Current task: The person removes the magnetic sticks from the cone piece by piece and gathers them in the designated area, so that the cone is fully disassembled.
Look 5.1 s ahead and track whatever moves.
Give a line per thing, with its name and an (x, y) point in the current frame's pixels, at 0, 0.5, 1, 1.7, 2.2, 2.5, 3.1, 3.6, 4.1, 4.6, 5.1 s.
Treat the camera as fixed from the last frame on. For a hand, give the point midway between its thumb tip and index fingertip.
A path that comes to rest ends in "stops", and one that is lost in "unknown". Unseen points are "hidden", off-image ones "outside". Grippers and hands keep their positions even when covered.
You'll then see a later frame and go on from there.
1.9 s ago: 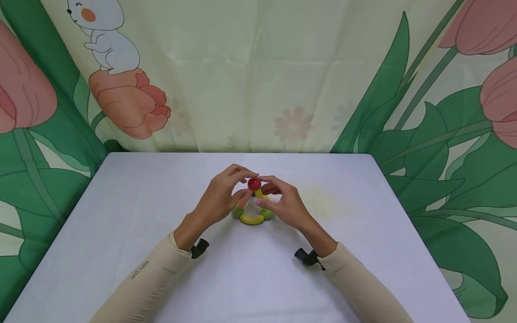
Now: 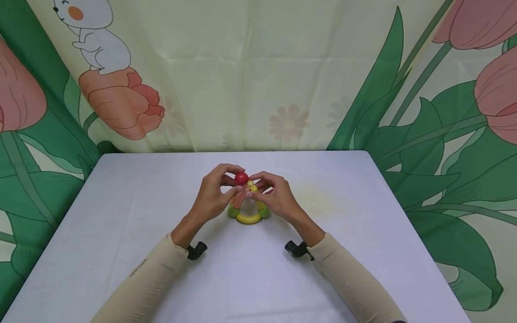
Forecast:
red magnetic ball: (242, 179) (224, 177) (197, 175) (165, 169) stops
left hand: (245, 181) (227, 178) (199, 177) (166, 171) (160, 169) (160, 170) (159, 168) (167, 162) (217, 181) (248, 190) (248, 189)

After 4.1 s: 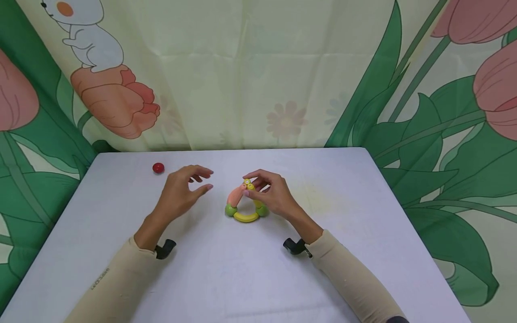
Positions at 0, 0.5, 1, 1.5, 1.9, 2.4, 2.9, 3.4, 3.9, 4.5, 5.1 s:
straight pink magnetic stick: (238, 196) (238, 195) (236, 195) (231, 197) (224, 197) (212, 202) (209, 209) (210, 213) (213, 214) hidden hidden
straight yellow magnetic stick: (247, 182) (246, 183) (247, 185) (245, 187) (246, 186) (246, 186) (247, 186) (247, 186) (246, 187) (246, 188) (244, 197)
left hand: (213, 180) (244, 189) (244, 188) (238, 188) (224, 190) (205, 200) (196, 211) (199, 218) (232, 194) (247, 187) (244, 204)

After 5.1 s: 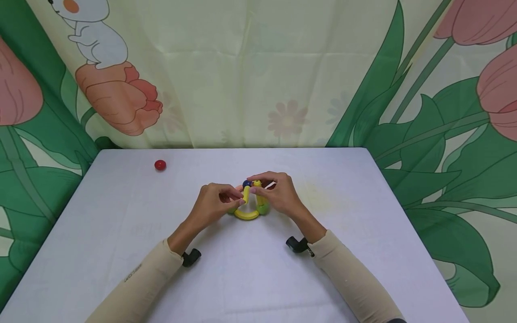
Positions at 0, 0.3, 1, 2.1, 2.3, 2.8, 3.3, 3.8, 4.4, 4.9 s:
straight yellow magnetic stick: (246, 195) (246, 199) (248, 202) stops
straight yellow magnetic stick: (260, 195) (260, 195) (262, 195) (281, 202) (284, 205) (283, 209) (283, 211) (286, 209) stops
left hand: (245, 202) (246, 209) (249, 212) (250, 213) (251, 213) (251, 214) (246, 211) (217, 213) (216, 221) (212, 222)
right hand: (252, 185) (252, 186) (254, 185) (291, 200) (294, 205) (294, 212) (290, 211) (271, 206) (242, 212) (236, 214)

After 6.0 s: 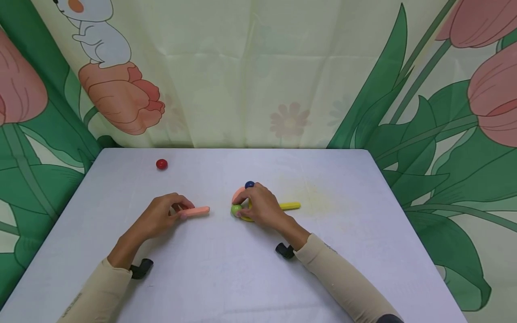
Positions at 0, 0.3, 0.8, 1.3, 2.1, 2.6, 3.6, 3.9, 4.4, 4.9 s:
straight pink magnetic stick: (194, 212) (177, 211) (148, 222) (133, 226) stops
straight yellow magnetic stick: (250, 204) (250, 204) (250, 204) (250, 204) (250, 204) (250, 204) (252, 203) (252, 203) (250, 200) (240, 196)
left hand: (189, 214) (175, 213) (144, 222) (128, 227) (137, 221) (184, 203) (255, 214) (254, 213) (251, 210) (235, 203)
right hand: (236, 212) (236, 212) (237, 212) (237, 211) (237, 211) (247, 196) (252, 184) stops

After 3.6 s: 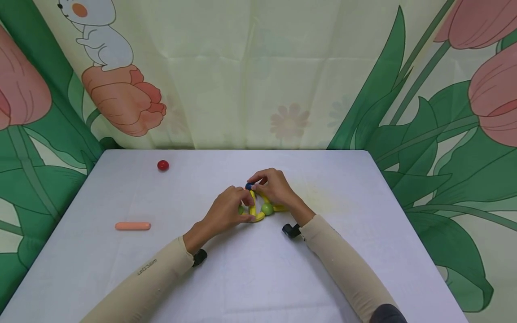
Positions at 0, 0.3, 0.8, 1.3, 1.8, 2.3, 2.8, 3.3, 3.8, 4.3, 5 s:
straight yellow magnetic stick: (252, 204) (252, 203) (250, 200) (240, 197) (238, 197) (233, 198) (196, 196) (154, 200) (140, 209) (137, 213) (138, 215)
left hand: (255, 215) (254, 214) (251, 211) (235, 203) (235, 203) (225, 202) (187, 198) (145, 202) (128, 209) (128, 212) (128, 214)

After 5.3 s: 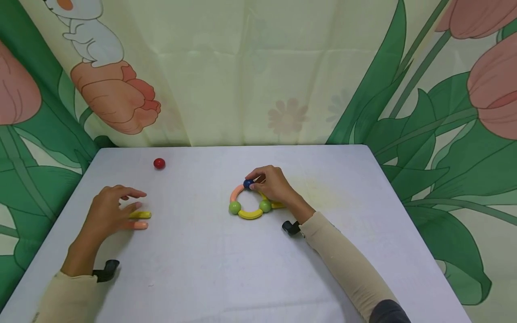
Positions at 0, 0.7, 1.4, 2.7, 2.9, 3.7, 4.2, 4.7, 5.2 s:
straight yellow magnetic stick: (277, 205) (277, 205) (283, 204) (305, 206) (314, 206) (337, 204) (343, 205) (342, 206) hidden
left hand: (144, 202) (236, 204) (269, 207) (269, 207) (269, 207) (268, 206) (268, 206) (267, 206) (250, 207)
right hand: (250, 184) (268, 191) (283, 206) (306, 209) (315, 208) (338, 205) (344, 205) (341, 202) (314, 200)

